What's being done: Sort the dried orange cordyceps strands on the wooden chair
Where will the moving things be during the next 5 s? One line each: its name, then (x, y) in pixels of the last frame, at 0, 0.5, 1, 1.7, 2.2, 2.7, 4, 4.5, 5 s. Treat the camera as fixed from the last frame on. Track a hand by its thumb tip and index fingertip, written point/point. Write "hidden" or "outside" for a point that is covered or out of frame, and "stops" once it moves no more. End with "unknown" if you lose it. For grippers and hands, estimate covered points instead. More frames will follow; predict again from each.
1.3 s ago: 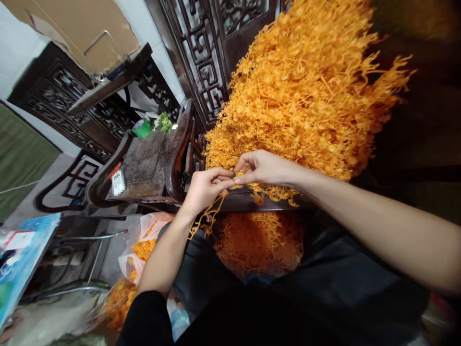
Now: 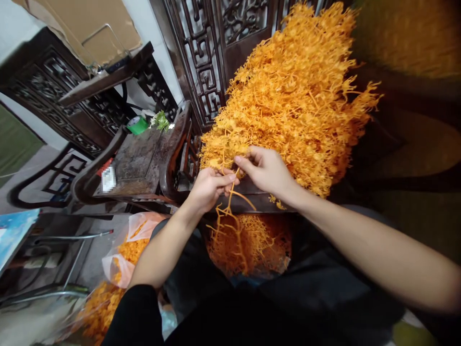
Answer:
long branched orange sprig: (232, 187) (229, 186) (225, 185) (222, 196) (217, 189) (211, 194) (233, 170) (236, 175) (211, 213)
left hand: (241, 177)/(238, 181) (235, 173)/(229, 176) (226, 180)/(223, 178) (237, 195)/(225, 187) (223, 178)/(212, 177) (225, 183)/(214, 180) (224, 166)/(222, 155) (226, 169)/(227, 168) (227, 166)/(228, 190)
right hand: (233, 159)/(245, 169) (221, 158)/(226, 155) (213, 172)/(214, 155) (249, 125)/(252, 141) (230, 159)/(223, 160) (236, 125)/(230, 136) (251, 148)/(243, 143) (224, 157)/(225, 153) (237, 155)/(238, 164)

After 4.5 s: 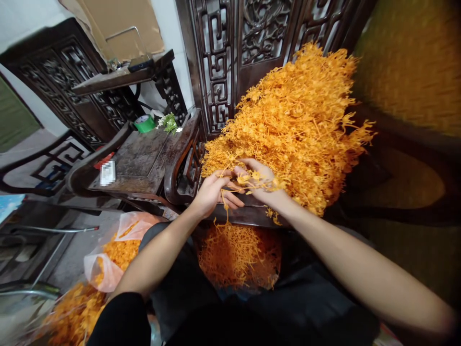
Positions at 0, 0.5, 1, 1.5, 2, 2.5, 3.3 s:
long branched orange sprig: (241, 185) (214, 219) (184, 224) (188, 205) (192, 208) (204, 201) (224, 194)
left hand: (234, 178)/(233, 176) (235, 174)/(233, 198) (214, 173)/(210, 199) (215, 176)/(212, 195) (228, 188)/(220, 207) (210, 165)/(216, 178) (232, 175)/(223, 191)
right hand: (233, 166)/(233, 161) (244, 166)/(244, 174) (264, 149)/(264, 163) (240, 153)/(235, 167) (232, 170)/(232, 176) (246, 160)/(240, 159) (257, 134)/(259, 152)

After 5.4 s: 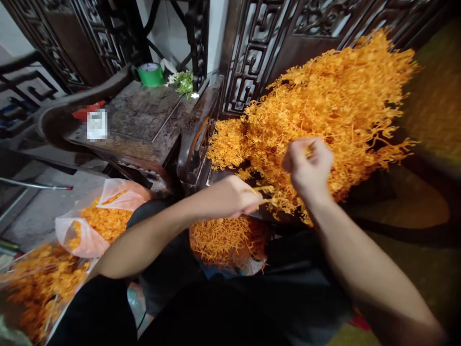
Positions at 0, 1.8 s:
large bundle of orange dried strands: (330, 117) (321, 127)
left hand: (266, 202)/(247, 218) (308, 133)/(280, 125)
right hand: (297, 144)/(301, 152) (329, 166)/(327, 172)

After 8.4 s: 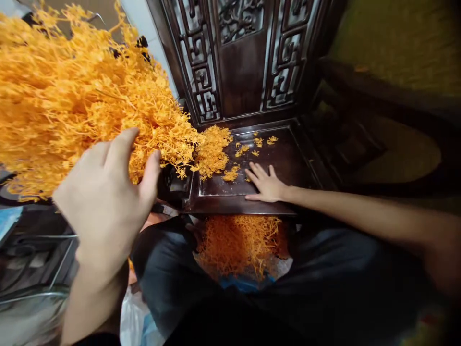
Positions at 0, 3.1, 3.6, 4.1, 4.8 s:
left hand: (160, 164)/(137, 125) (252, 247)/(251, 240) (251, 192)/(249, 188) (263, 189)/(259, 191) unknown

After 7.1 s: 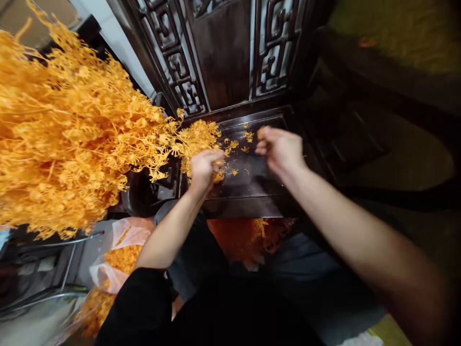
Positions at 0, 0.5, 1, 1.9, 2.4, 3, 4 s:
small orange sprig: (220, 165) (230, 154) (220, 160) (217, 181) (216, 170) (214, 180) (215, 173)
left hand: (224, 149)/(219, 158) (229, 146)/(228, 151) (214, 154)/(217, 158) (226, 185)/(226, 191) (218, 172)/(209, 187) (220, 182)/(217, 195) (224, 178)/(221, 190)
right hand: (257, 130)/(258, 137) (223, 160)/(233, 164) (233, 166)/(230, 162) (228, 116)/(232, 123) (225, 154)/(230, 148) (230, 117)/(229, 121) (198, 163)/(204, 161)

